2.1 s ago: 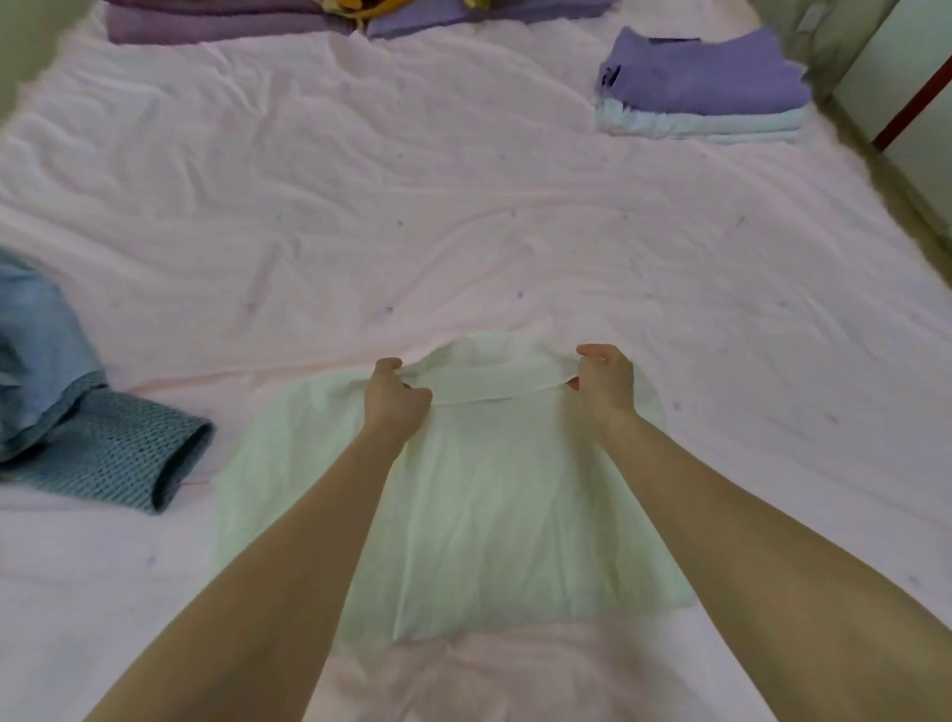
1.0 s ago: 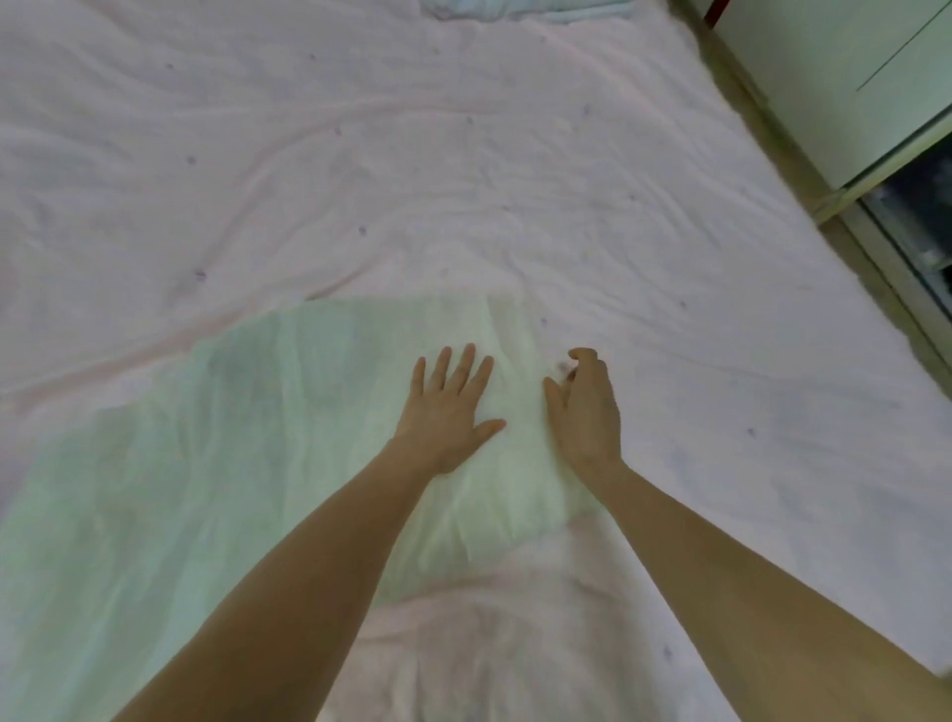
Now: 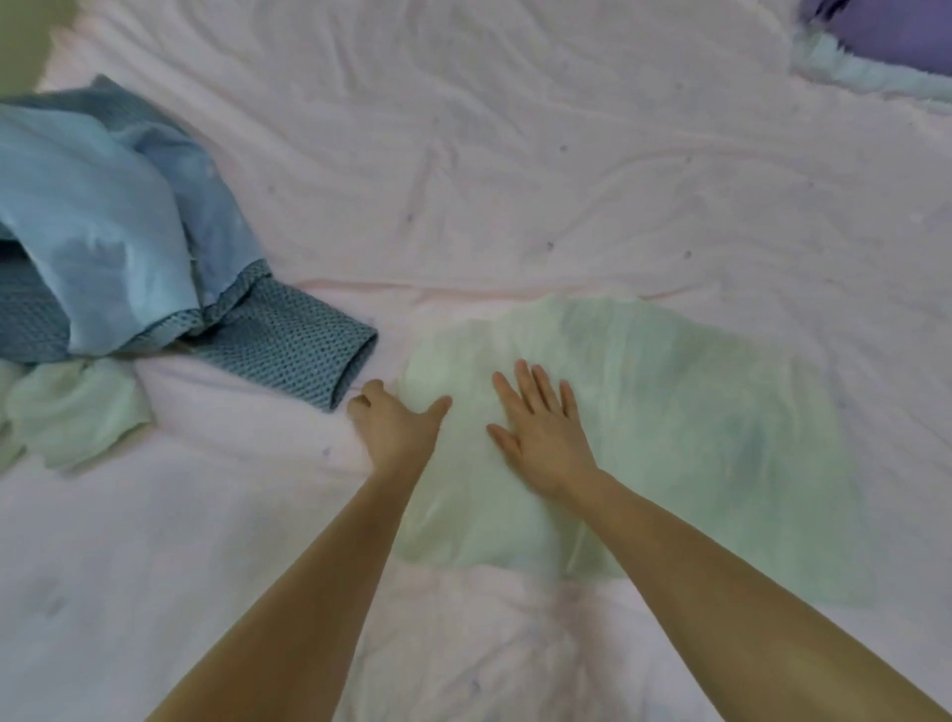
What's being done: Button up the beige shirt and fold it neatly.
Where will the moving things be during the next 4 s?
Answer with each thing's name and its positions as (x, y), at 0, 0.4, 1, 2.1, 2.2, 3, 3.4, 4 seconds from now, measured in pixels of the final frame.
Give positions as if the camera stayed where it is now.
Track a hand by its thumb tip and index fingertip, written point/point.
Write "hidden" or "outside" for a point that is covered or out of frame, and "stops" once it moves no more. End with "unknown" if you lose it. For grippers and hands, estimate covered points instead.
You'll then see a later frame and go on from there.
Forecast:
beige shirt: (625, 447) (611, 442) (611, 439) (705, 434) (720, 446) (730, 456) (720, 448) (719, 460)
left hand: (447, 398)/(381, 388) (392, 377)/(403, 414) (441, 390)/(442, 384) (815, 411)/(793, 406) (837, 431)/(819, 410) (815, 499)/(786, 430) (675, 588)/(713, 515) (646, 553)/(681, 515)
right hand: (492, 418)/(502, 369) (512, 379)/(532, 339) (552, 336)/(573, 316) (884, 389)/(815, 401) (897, 406)/(835, 421) (854, 484)/(846, 502) (857, 512)/(851, 509) (842, 530)/(834, 527)

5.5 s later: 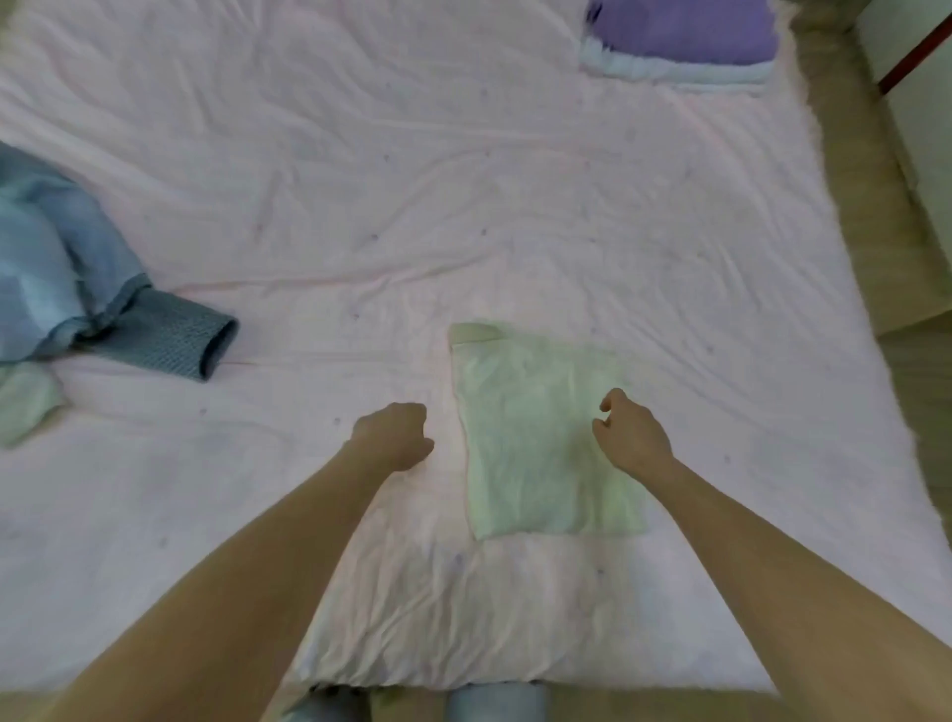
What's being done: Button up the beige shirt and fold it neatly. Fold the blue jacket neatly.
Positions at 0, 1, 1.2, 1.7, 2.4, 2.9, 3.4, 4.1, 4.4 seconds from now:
blue tweed jacket: (82, 275) (82, 275) (82, 275) (98, 267) (111, 305) (52, 362) (10, 425) (168, 499) (78, 504)
left hand: (425, 432)/(418, 415) outside outside outside outside outside unknown
right hand: (597, 418)/(606, 408) outside outside outside outside outside outside unknown

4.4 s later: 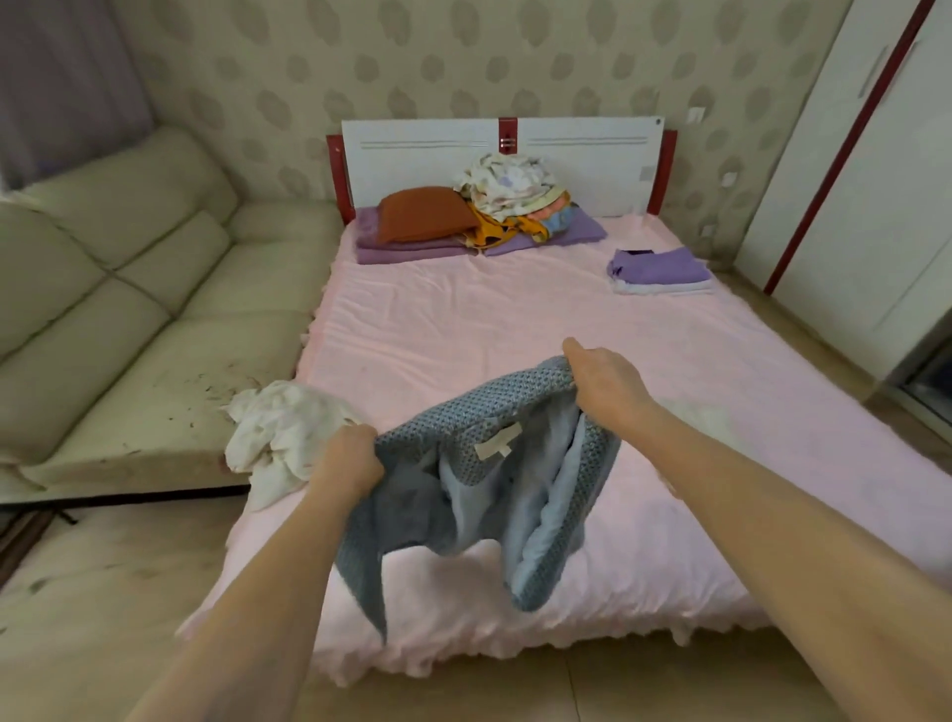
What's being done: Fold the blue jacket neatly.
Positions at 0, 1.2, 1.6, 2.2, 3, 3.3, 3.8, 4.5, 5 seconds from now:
blue tweed jacket: (476, 476) (507, 552) (494, 470) (484, 434) (477, 460) (478, 444) (469, 456) (507, 428) (544, 415)
right hand: (590, 378)/(573, 350) (558, 453)/(562, 454) (531, 417)/(533, 415) (526, 406)/(521, 407) (516, 467)/(529, 478) (518, 463)/(516, 465) (526, 535)/(522, 508) (678, 434)/(675, 419) (696, 441)/(707, 449)

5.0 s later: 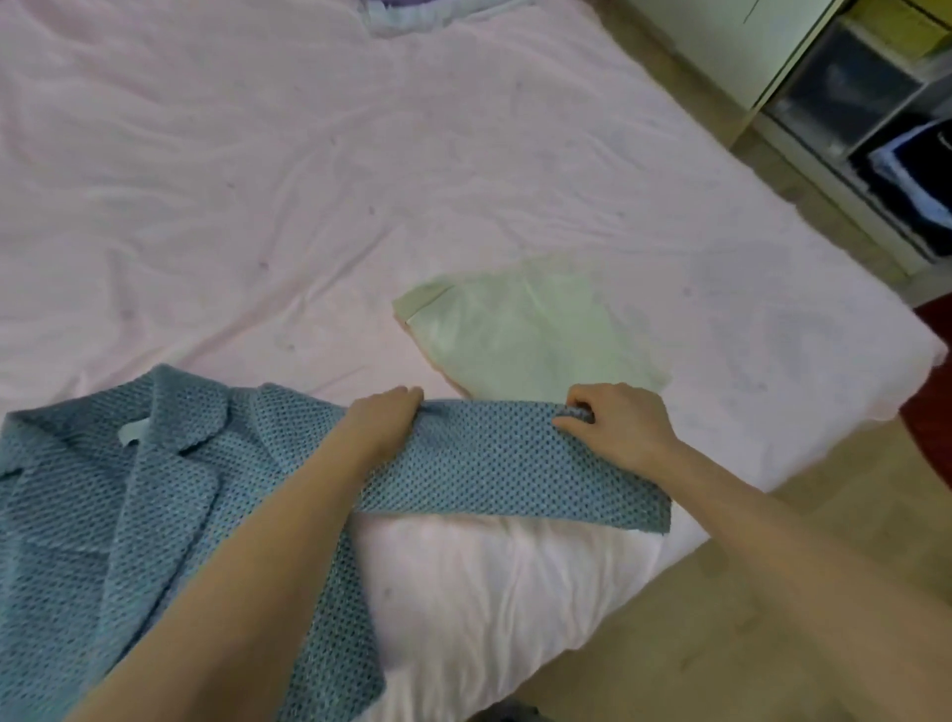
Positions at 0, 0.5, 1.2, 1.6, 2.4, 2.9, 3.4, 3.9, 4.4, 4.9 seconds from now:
blue tweed jacket: (171, 536) (224, 508) (190, 589) (190, 604) (204, 582) (196, 589) (204, 564) (199, 553) (169, 576) (105, 612)
left hand: (407, 416)/(411, 411) (411, 392)/(403, 359) (313, 529)/(304, 503) (260, 625)/(185, 617) (225, 605)/(216, 548) (197, 557)/(188, 560) (187, 502)/(148, 518) (136, 547)/(161, 514) outside outside
right hand: (554, 407)/(576, 417) (538, 372)/(542, 335) (415, 511)/(414, 502) (376, 560)/(383, 560) (389, 563)/(408, 533) (222, 471)/(176, 454) (184, 397)/(174, 387) (176, 482)/(154, 451) (160, 539)/(168, 492) (24, 646)/(43, 631)

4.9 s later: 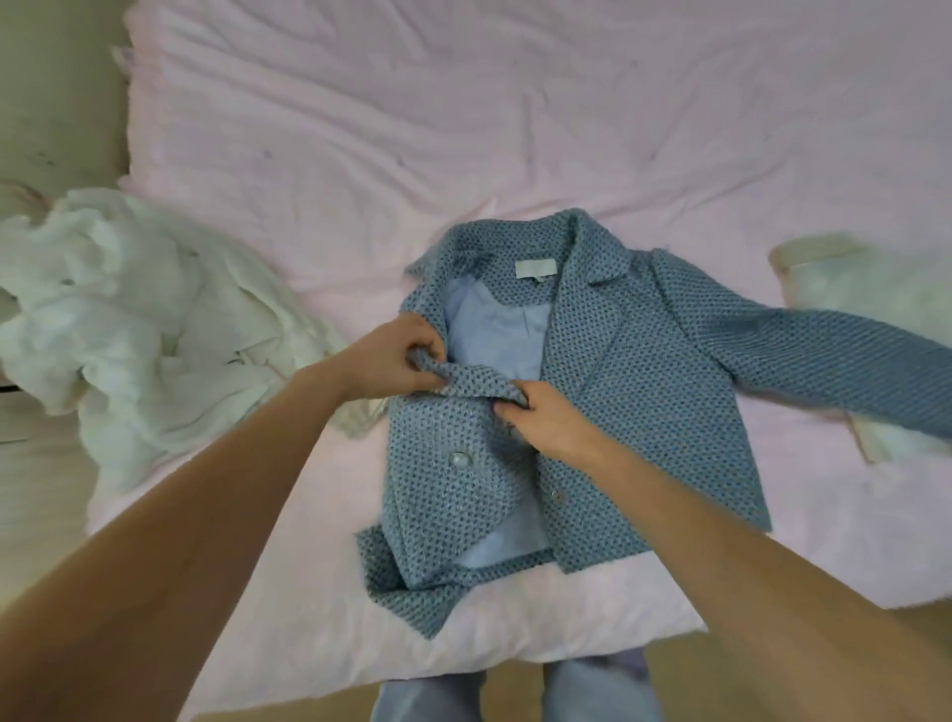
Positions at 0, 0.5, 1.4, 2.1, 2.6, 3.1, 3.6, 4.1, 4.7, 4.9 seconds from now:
blue tweed jacket: (565, 409) (570, 402) (578, 402) (511, 431) (454, 444) (535, 413) (548, 393) (556, 383) (559, 409) (559, 423)
left hand: (443, 385)/(441, 366) (580, 375)/(584, 357) (416, 490)/(396, 476) (117, 524)/(109, 503) (88, 594)/(41, 571) (388, 378)/(365, 385) (374, 357)/(357, 351) (478, 520)/(451, 450) (405, 548)/(427, 531) (429, 556)/(423, 539)
right hand: (492, 406)/(488, 401) (628, 423)/(633, 431) (499, 429)/(495, 423) (373, 455)/(368, 411) (182, 480)/(184, 469) (412, 322)/(385, 313) (431, 263)/(416, 259) (493, 383)/(493, 335) (519, 542)/(511, 492) (506, 537)/(512, 508)

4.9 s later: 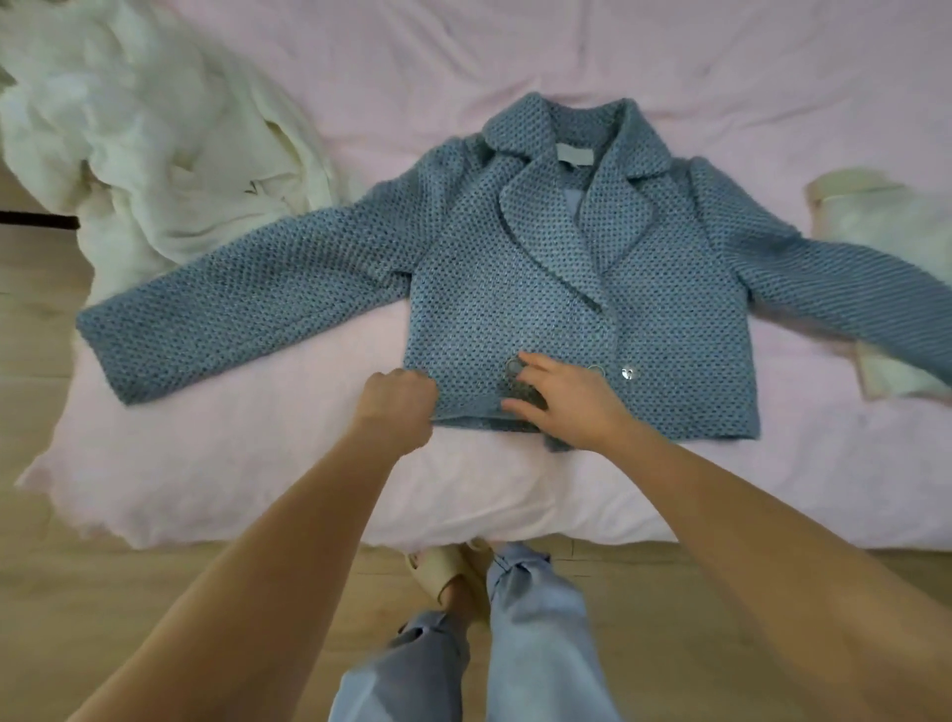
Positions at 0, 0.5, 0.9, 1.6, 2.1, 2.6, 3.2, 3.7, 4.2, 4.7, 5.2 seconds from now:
blue tweed jacket: (580, 290) (578, 295) (580, 286) (588, 273) (587, 278) (576, 269) (583, 278) (580, 282) (591, 280) (705, 254) (651, 269)
left hand: (427, 407)/(422, 393) (564, 296)/(573, 269) (582, 280)/(607, 244) (476, 301)/(507, 288) (421, 281)/(440, 271) (477, 255)/(497, 236) (584, 344)/(600, 277) (563, 371)/(574, 310) (759, 269)/(745, 242) (805, 162)/(781, 219) (654, 127)/(666, 219)
right hand: (509, 396)/(516, 377) (610, 233)/(577, 201) (591, 207)/(589, 206) (567, 328)/(585, 321) (531, 325)/(541, 323) (535, 310)/(530, 329) (611, 356)/(630, 354) (591, 375)/(595, 346) (855, 305)/(850, 348) (936, 233)/(943, 236) (650, 331)/(633, 326)

